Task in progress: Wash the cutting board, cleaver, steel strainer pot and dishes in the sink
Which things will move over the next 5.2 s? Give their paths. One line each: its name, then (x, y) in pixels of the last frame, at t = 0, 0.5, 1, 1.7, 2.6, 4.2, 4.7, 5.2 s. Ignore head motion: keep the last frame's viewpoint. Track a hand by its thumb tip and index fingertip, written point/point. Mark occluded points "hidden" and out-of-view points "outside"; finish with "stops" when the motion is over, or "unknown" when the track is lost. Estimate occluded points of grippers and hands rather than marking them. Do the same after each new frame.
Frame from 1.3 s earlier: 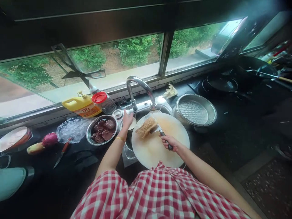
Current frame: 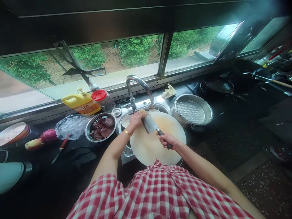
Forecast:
steel cleaver with black handle: (151, 125) (157, 116) (149, 123) (156, 121) (159, 119) (145, 121) (87, 148) hidden
brown loofah sponge: (142, 114) (152, 122) (157, 121) (144, 115) (137, 110) (148, 133) stops
left hand: (142, 117)/(144, 113) (150, 125)/(154, 123) (154, 124)/(157, 121) (141, 119)/(142, 120) (135, 114)/(133, 108) (146, 122)/(149, 124) (96, 151)/(101, 153) unknown
right hand: (158, 137)/(157, 134) (159, 128)/(159, 125) (167, 130)/(163, 129) (169, 128)/(167, 127) (166, 130)/(165, 129) (163, 131)/(161, 126) (181, 157)/(178, 161) (182, 157)/(182, 161)

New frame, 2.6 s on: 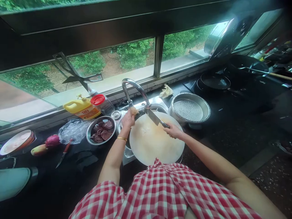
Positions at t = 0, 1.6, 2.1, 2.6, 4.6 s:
steel cleaver with black handle: (155, 119) (142, 121) (89, 149) hidden (94, 160)
brown loofah sponge: (133, 111) (144, 133) (144, 133) (144, 133) (155, 110)
left hand: (134, 115)/(131, 110) (144, 123)/(147, 125) (97, 154)/(102, 155) unknown
right hand: (164, 129)/(163, 129) (160, 131)/(159, 126) (181, 155)/(178, 160) (181, 155)/(182, 160) (182, 149)/(185, 154)

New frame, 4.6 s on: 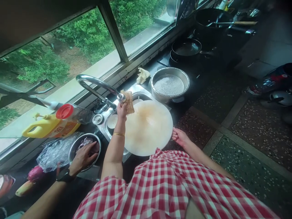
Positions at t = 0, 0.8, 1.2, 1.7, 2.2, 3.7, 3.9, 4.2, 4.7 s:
brown loofah sponge: (128, 102) (130, 104) (131, 104) (129, 106) (136, 110) (116, 127) (132, 129) (120, 119) (127, 109)
right hand: (171, 127)/(175, 131) (171, 127)/(176, 131) (172, 128)/(176, 131) (173, 127)/(177, 131) (176, 130)/(179, 133) (176, 134)/(178, 137) stops

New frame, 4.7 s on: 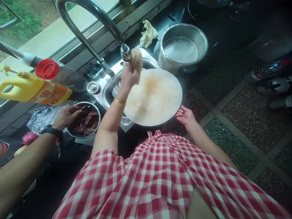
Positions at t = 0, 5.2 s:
brown loofah sponge: (136, 61) (156, 106)
round white cutting board: (153, 97) (155, 103)
left hand: (136, 71)/(136, 63) (153, 115)/(159, 110)
right hand: (180, 106)/(182, 109) (183, 113)/(185, 117)

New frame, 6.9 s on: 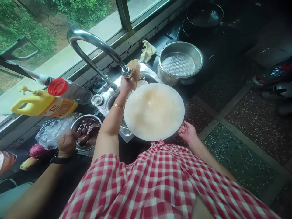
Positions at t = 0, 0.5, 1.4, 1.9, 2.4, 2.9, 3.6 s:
brown loofah sponge: (134, 69) (154, 114) (121, 97) (117, 101) stops
left hand: (135, 78)/(136, 72) (150, 119)/(152, 117) (122, 102)/(122, 97) (133, 72)/(137, 79) (168, 129)/(169, 119) (134, 99)/(133, 96) (167, 133)/(165, 121)

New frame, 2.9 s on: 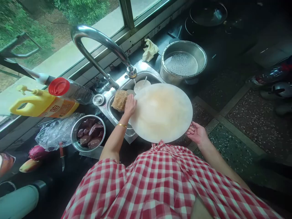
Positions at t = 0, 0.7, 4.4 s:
left hand: (137, 99)/(135, 95) (171, 133)/(168, 121) (134, 97)/(135, 98)
right hand: (191, 123)/(193, 125) (191, 123)/(194, 125) (186, 125)/(186, 132)

